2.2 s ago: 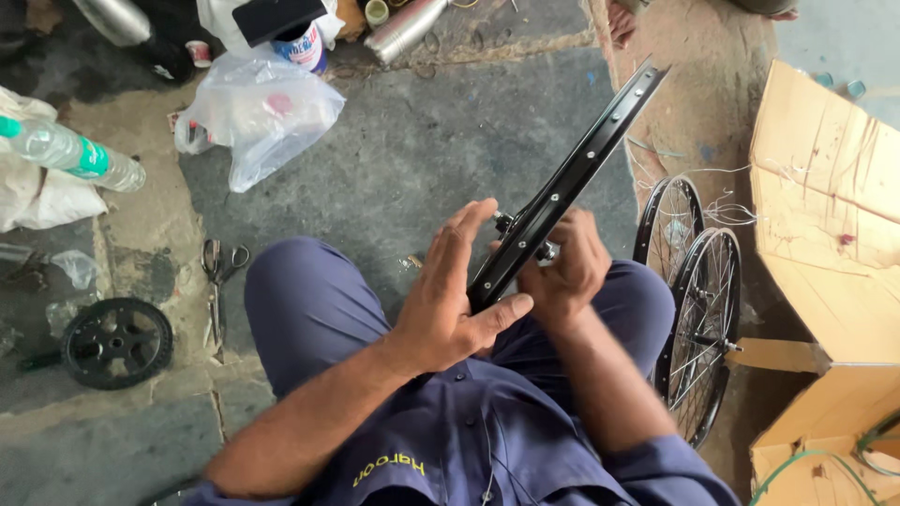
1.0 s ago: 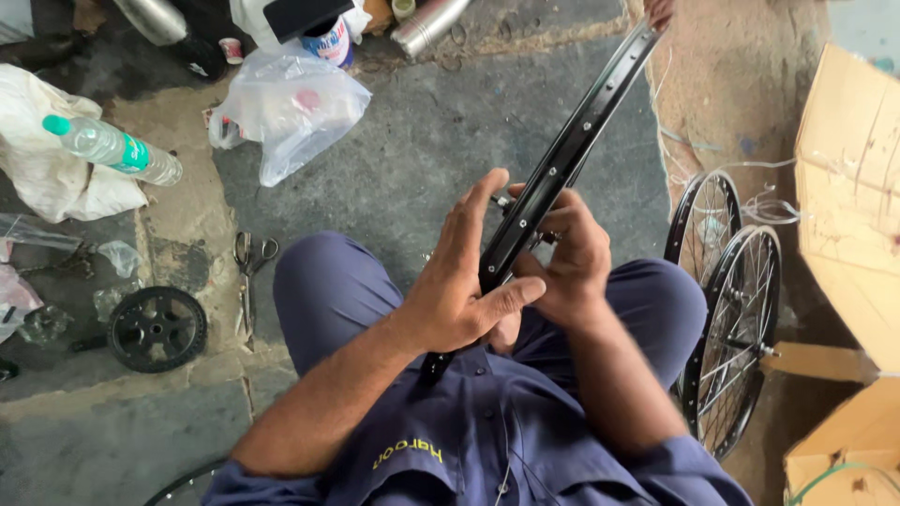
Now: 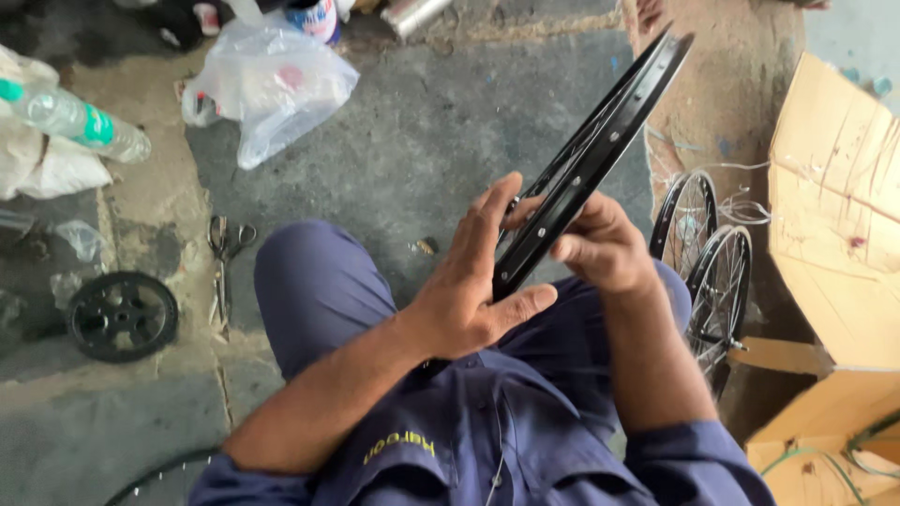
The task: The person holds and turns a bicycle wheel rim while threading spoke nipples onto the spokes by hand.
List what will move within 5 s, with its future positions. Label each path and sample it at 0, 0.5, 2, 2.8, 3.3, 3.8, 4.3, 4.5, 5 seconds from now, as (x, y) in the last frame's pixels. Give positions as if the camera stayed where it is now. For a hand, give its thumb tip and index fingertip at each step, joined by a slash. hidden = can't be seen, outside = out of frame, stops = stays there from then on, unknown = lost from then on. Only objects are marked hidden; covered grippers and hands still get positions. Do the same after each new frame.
black spoked bicycle wheel: (551, 208) (550, 210) (569, 214) (564, 214) (540, 209) (556, 216) (547, 214) stops
small metal spoke key: hidden hidden hidden hidden (559, 212) (554, 229) (550, 244) (554, 239) (564, 242)
left hand: (548, 296)/(507, 179) (544, 298)/(495, 182) (557, 302)/(521, 194) (580, 227)/(582, 119) (543, 293)/(511, 176) (552, 303)/(506, 181) (542, 293)/(496, 181) (539, 296)/(493, 181) (547, 303)/(497, 181)
right hand: (555, 254)/(542, 224) (557, 255)/(525, 223) (512, 235)/(526, 213) (574, 250)/(564, 234) (542, 220)/(547, 200) (576, 230)/(548, 195) (500, 212)/(505, 189) (523, 219)/(526, 187) (535, 237)/(565, 220)

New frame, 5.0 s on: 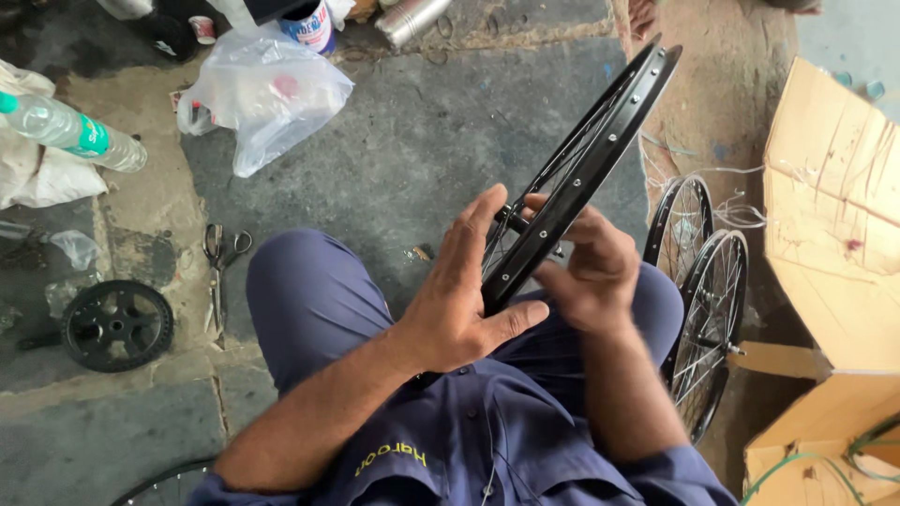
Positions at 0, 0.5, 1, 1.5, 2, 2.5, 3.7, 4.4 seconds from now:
black spoked bicycle wheel: (541, 219) (554, 214) (540, 218) (541, 218) (533, 215) (521, 215) (523, 233) (534, 218)
small metal spoke key: (560, 252) (567, 241) (563, 244) (559, 248) (553, 242) (554, 218) hidden (545, 237)
left hand: (542, 313)/(492, 191) (547, 311)/(508, 192) (539, 308)/(488, 192) (542, 306)/(493, 191) (534, 296)/(490, 184) (564, 195)/(553, 69) (533, 308)/(518, 199) (537, 298)/(469, 173)
right hand: (531, 246)/(561, 230) (508, 226)/(551, 211) (520, 234)/(523, 194) (519, 227)/(557, 225) (518, 249)/(525, 206) (528, 228)/(566, 198) (533, 245)/(526, 204) (510, 221)/(511, 191)

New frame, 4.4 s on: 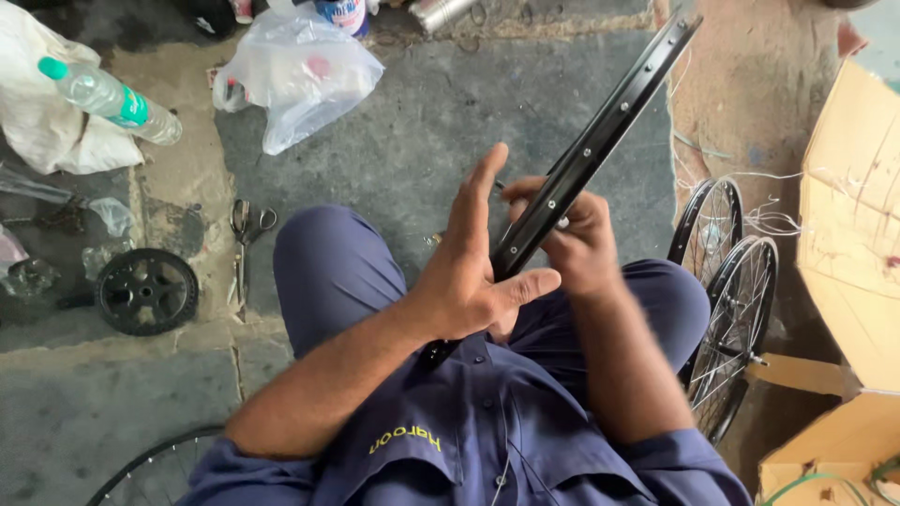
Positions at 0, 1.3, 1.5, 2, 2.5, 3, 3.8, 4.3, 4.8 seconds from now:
black spoked bicycle wheel: (553, 201) (568, 204) (567, 202) (561, 207) (561, 204) (562, 209) (544, 219) (549, 209) (558, 200)
small metal spoke key: (562, 222) (579, 234) (578, 235) (575, 238) (583, 230) (588, 227) (595, 222) (575, 226) (577, 232)
left hand: (551, 280)/(490, 152) (569, 292)/(533, 170) (565, 291)/(528, 173) (560, 289)/(521, 175) (558, 290)/(515, 173) (555, 294)/(519, 180) (533, 265)/(543, 166) (548, 280)/(516, 167) (555, 282)/(512, 167)
right hand: (528, 205)/(531, 175) (526, 232)/(525, 196) (532, 213)/(540, 192) (536, 209)/(574, 216) (524, 220)/(556, 197) (574, 227)/(557, 183) (581, 235)/(583, 217) (532, 214)/(565, 200) (563, 237)/(575, 188)

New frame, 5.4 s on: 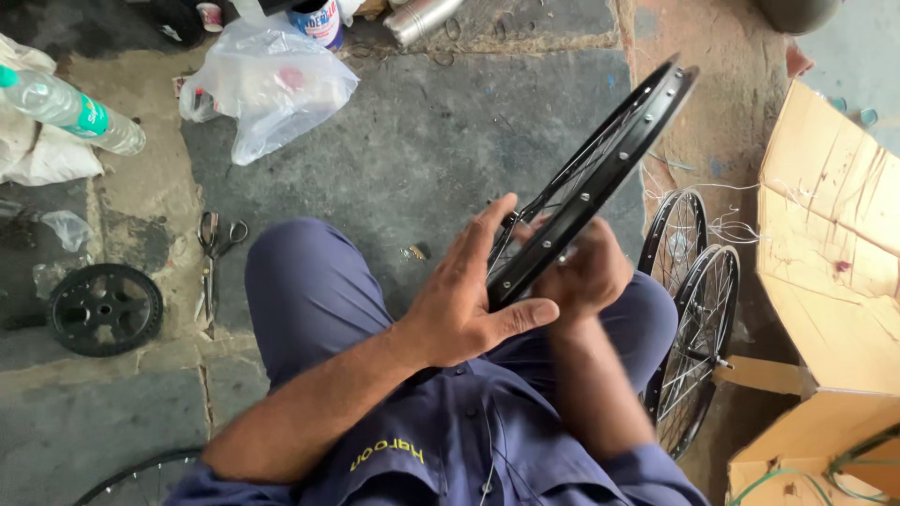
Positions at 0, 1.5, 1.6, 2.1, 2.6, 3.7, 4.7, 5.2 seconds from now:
black spoked bicycle wheel: (550, 225) (549, 222) (553, 225) (535, 219) (534, 211) (544, 215) (539, 223) (545, 228)
small metal spoke key: (565, 256) hidden hidden hidden (550, 222) (561, 235) (561, 254) (564, 251)
left hand: (550, 314)/(505, 195) (548, 313)/(500, 191) (552, 314)/(503, 195) (563, 227)/(579, 107) (511, 287)/(495, 170) (536, 303)/(494, 186) (536, 309)/(488, 194) (538, 311)/(497, 197)
right hand: (506, 226)/(543, 212) (507, 243)/(525, 213) (512, 214)/(546, 207) (566, 240)/(560, 230) (553, 237)/(554, 219) (519, 254)/(527, 217) (530, 243)/(558, 233) (522, 239)/(549, 216)

